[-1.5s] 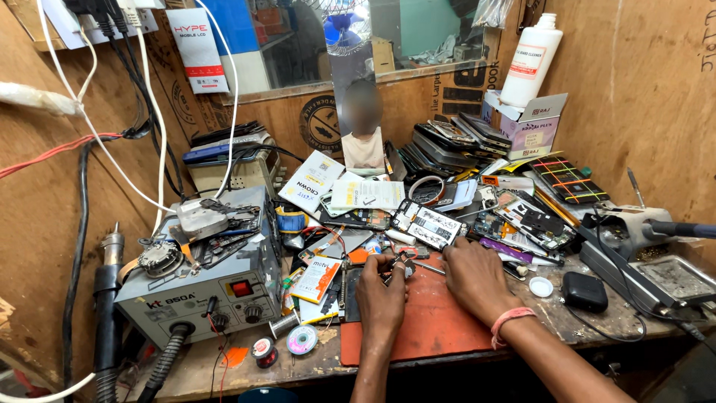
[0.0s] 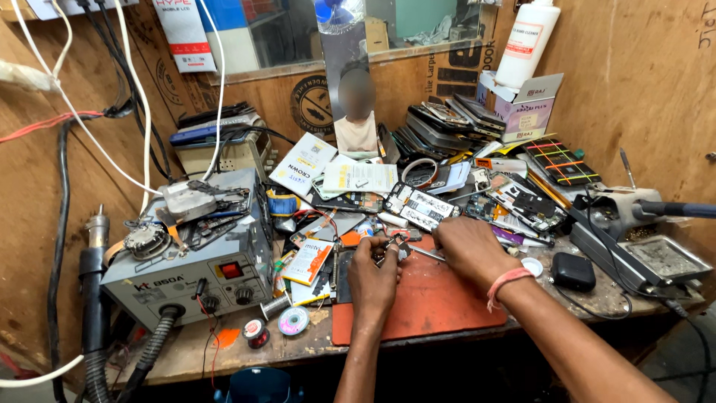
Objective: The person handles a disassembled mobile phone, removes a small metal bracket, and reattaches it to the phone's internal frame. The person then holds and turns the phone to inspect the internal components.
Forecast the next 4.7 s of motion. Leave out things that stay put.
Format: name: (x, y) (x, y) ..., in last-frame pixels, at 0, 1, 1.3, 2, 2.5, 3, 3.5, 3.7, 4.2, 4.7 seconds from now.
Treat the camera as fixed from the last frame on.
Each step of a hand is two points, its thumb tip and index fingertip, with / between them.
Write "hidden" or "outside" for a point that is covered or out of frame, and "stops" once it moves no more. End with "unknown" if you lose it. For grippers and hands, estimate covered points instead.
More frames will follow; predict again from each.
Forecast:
right hand: (448, 243)/(447, 246) (419, 257)/(414, 242) (420, 257)/(415, 251) (421, 257)/(418, 254) (426, 258)/(420, 253) stops

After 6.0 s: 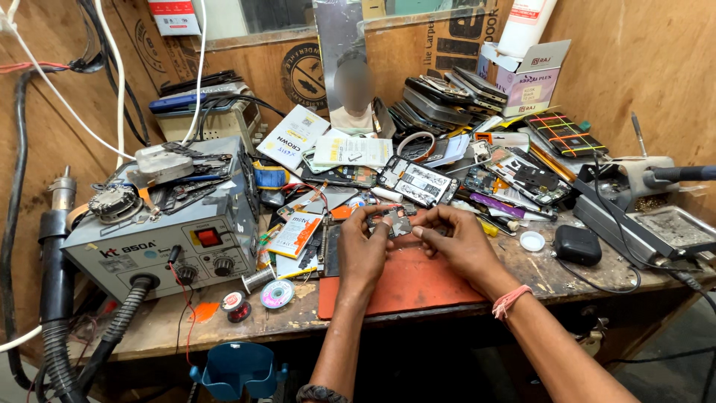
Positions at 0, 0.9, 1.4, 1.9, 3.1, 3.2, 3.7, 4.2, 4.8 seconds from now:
small phone circuit board with metal shields: (395, 222) (394, 221) (393, 222) (396, 223) (394, 223) (394, 222) (395, 223) (396, 224) (371, 213)
left hand: (388, 219)/(387, 210) (387, 219)/(387, 208) (384, 219)/(382, 209) (388, 222)/(386, 213) (388, 220)/(387, 210) (388, 219)/(386, 210) (388, 220)/(386, 212) (388, 219)/(387, 211) (365, 209)/(362, 202)

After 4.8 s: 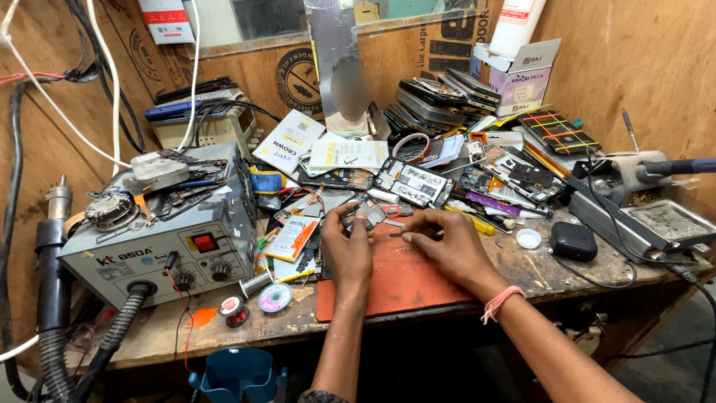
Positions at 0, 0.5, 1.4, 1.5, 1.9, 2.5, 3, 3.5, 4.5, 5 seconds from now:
small phone circuit board with metal shields: (366, 216) (368, 217) (367, 217) (367, 218) (369, 218) (368, 218) (385, 218) stops
thin flat metal blade: (399, 234) (393, 254) (394, 264) (397, 253) (400, 261) (399, 254) (413, 220) (408, 228) stops
left hand: (360, 212)/(357, 205) (362, 213)/(358, 207) (361, 213)/(359, 207) (361, 213)/(359, 207) (362, 214)/(359, 207) (362, 214)/(360, 209) (375, 216)/(372, 206) (379, 216)/(376, 205) stops
right hand: (407, 237)/(408, 231) (402, 257)/(393, 249) (406, 260)/(397, 257) (409, 252)/(401, 246) (399, 260)/(402, 258) (402, 252)/(407, 251) (414, 220)/(413, 223) (410, 228)/(411, 230) stops

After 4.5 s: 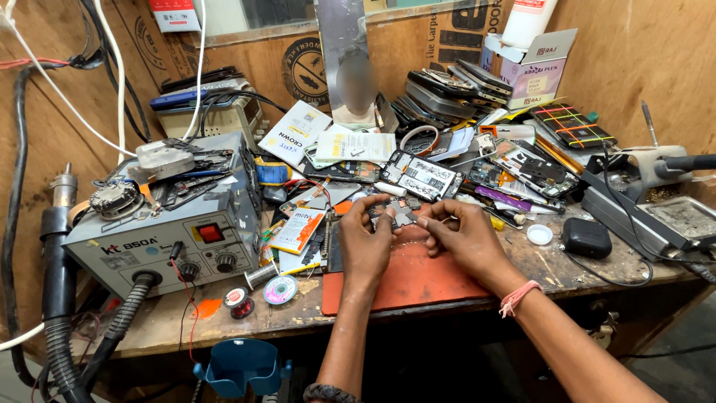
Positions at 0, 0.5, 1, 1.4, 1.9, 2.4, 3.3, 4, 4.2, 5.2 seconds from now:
thin flat metal blade: (420, 222) (421, 220) (416, 227) (418, 224) (416, 225) (415, 228) (416, 228) (417, 226) (418, 225) (426, 238)

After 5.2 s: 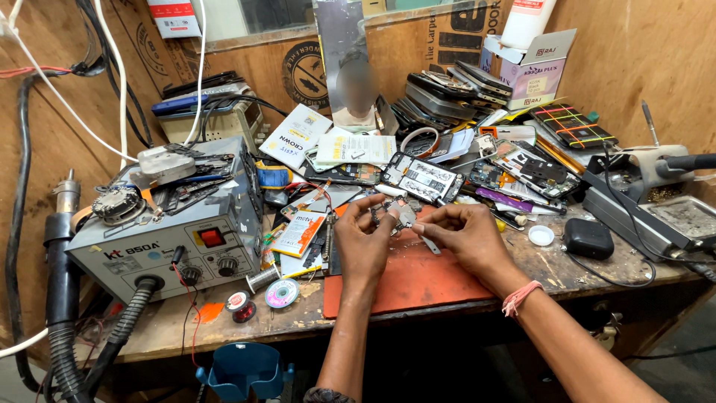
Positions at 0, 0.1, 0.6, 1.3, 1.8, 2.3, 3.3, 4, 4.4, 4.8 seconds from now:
small phone circuit board with metal shields: (397, 215) (397, 215) (400, 214) (402, 213) (401, 214) (402, 214) (399, 212) (382, 206) stops
thin flat metal blade: (426, 241) (426, 243) (428, 236) (431, 236) (426, 241) (429, 240) (427, 243) (414, 227) (412, 227) hidden
left hand: (395, 212)/(383, 197) (394, 211)/(383, 197) (397, 211)/(386, 198) (397, 212)/(386, 198) (401, 212)/(390, 200) (398, 212)/(388, 200) (395, 211)/(386, 198) (377, 206)/(365, 195) stops

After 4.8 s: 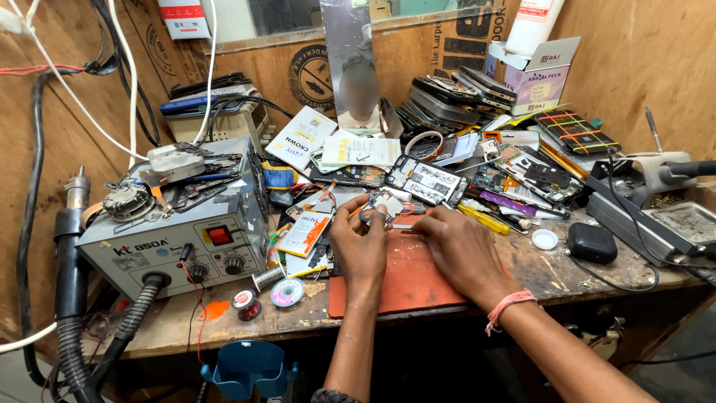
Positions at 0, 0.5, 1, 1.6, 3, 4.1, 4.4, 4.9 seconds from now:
small phone circuit board with metal shields: (384, 207) (383, 207) (381, 209) (382, 207) (397, 211) (410, 219) stops
left hand: (381, 207)/(368, 197) (381, 207)/(369, 198) (380, 207)/(367, 198) (380, 208)/(365, 198) (395, 221)/(383, 198) (405, 207)/(397, 202) (417, 219)/(409, 214) (425, 231)/(407, 210)
right hand: (428, 235)/(419, 229) (425, 244)/(407, 236) (427, 249)/(411, 244) (444, 237)/(435, 230) (420, 234)/(422, 225) (432, 222)/(423, 222) stops

